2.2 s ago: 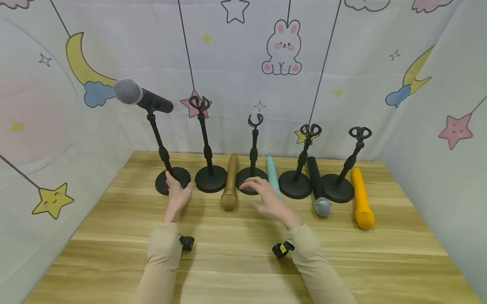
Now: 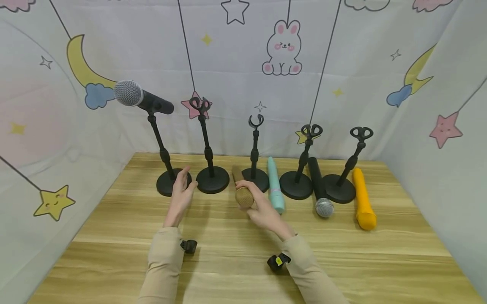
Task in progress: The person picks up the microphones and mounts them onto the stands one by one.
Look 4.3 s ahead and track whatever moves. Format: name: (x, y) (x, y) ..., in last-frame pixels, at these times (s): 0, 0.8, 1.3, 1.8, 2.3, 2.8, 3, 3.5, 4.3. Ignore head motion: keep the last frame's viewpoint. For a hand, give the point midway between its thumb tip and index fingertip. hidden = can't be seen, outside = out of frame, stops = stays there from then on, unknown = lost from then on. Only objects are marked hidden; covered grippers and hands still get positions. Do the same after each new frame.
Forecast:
gold microphone: (240, 187) (261, 178) (265, 179) (270, 180) (273, 183) (278, 186) (279, 184) (284, 179) (293, 168)
black microphone stand: (208, 150) (208, 150) (208, 150) (208, 152) (209, 162) (213, 172) (217, 176) (229, 185) (247, 192)
right hand: (235, 196) (259, 178) (265, 175) (272, 173) (276, 173) (278, 172) (281, 171) (284, 168) (296, 162)

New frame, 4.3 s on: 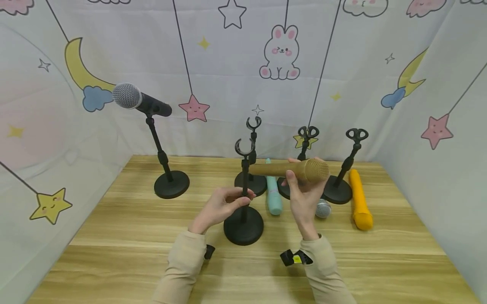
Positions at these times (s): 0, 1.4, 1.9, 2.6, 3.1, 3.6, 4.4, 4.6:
gold microphone: (291, 170) (261, 134) (250, 134) stops
right hand: (294, 163) (243, 127) (234, 130) (236, 130) stops

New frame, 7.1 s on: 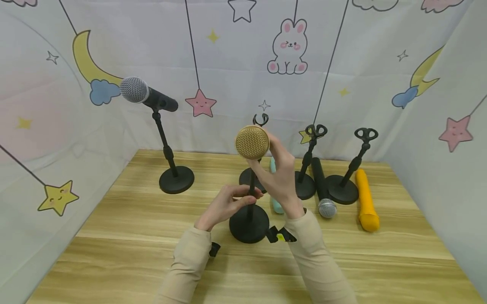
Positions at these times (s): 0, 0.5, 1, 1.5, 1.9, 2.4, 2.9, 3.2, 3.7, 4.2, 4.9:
left hand: (255, 197) (254, 196) (248, 192) (241, 185) (248, 181) (250, 208) (252, 213) stops
right hand: (249, 144) (258, 164) (253, 181) (243, 194) (241, 196) (242, 199) (243, 198) stops

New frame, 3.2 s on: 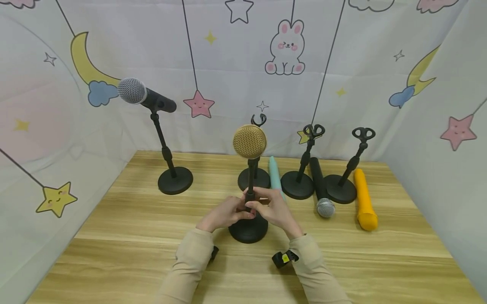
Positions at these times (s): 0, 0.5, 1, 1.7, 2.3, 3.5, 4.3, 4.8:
gold microphone: (250, 142) (245, 140) (243, 139) (242, 140) (240, 139) (241, 139) (243, 172) (243, 172)
black microphone stand: (250, 194) (249, 194) (249, 194) (248, 195) (247, 195) (248, 195) (247, 205) (247, 205)

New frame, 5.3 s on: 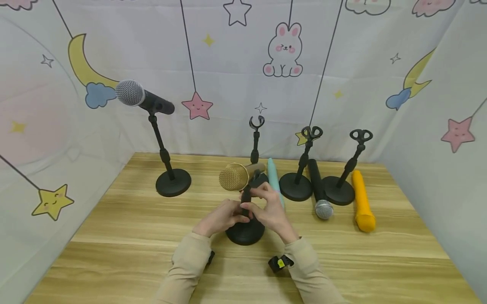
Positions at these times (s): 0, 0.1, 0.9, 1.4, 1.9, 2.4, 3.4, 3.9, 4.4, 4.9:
gold microphone: (242, 174) (241, 174) (242, 174) (242, 175) (241, 175) (242, 175) (240, 175) (222, 173) (211, 162) (202, 149)
black microphone stand: (245, 208) (245, 208) (246, 207) (246, 208) (246, 208) (245, 208) (245, 208) (231, 207) (221, 195) (213, 181)
left hand: (246, 218) (247, 217) (246, 218) (247, 218) (246, 218) (246, 218) (245, 219) (233, 217) (224, 206) (216, 192)
right hand: (239, 199) (239, 198) (238, 199) (239, 200) (239, 199) (239, 199) (239, 198) (245, 198) (252, 195) (252, 194)

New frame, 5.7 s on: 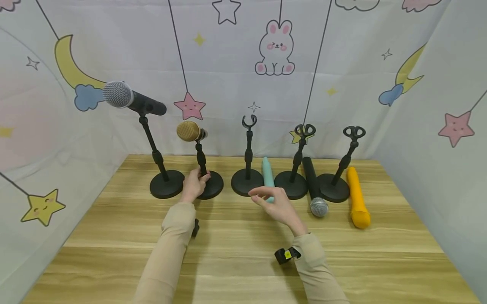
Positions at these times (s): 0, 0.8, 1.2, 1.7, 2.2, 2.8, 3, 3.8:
light teal microphone: (269, 181) (269, 181) (269, 181) (269, 181) (268, 184) (271, 181) (275, 181) (285, 175)
left hand: (206, 174) (205, 171) (206, 169) (202, 171) (196, 165) (210, 166) (214, 168) (225, 170)
right hand: (245, 195) (249, 192) (257, 188) (257, 189) (254, 199) (262, 196) (266, 188) (276, 172)

